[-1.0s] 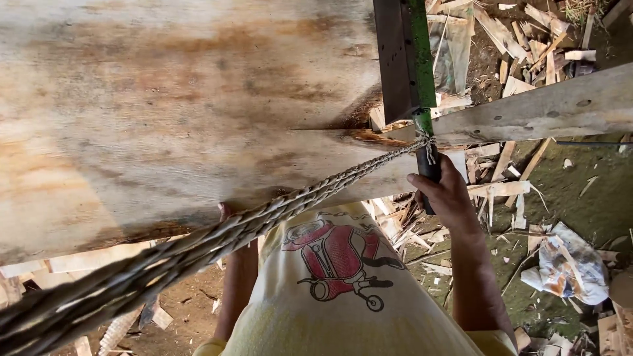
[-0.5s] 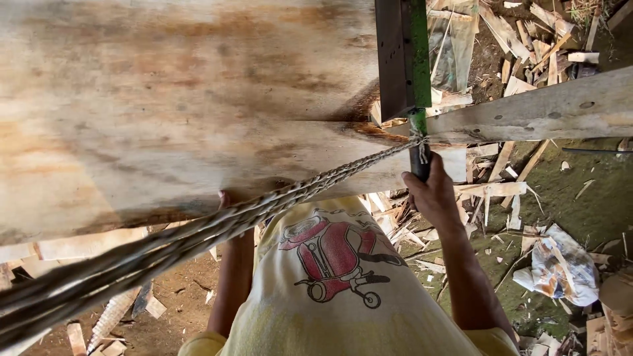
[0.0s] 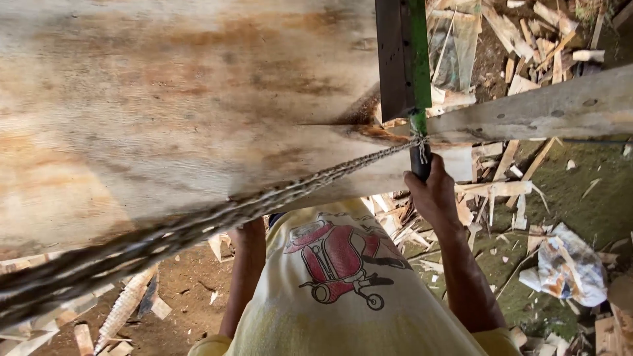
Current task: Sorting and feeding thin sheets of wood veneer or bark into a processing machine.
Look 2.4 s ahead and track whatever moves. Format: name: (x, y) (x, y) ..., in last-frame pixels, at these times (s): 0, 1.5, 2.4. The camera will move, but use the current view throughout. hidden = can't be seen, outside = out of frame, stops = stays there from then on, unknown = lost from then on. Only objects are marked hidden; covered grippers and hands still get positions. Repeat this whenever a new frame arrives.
large wood veneer sheet: (196, 113) (201, 121) (199, 134)

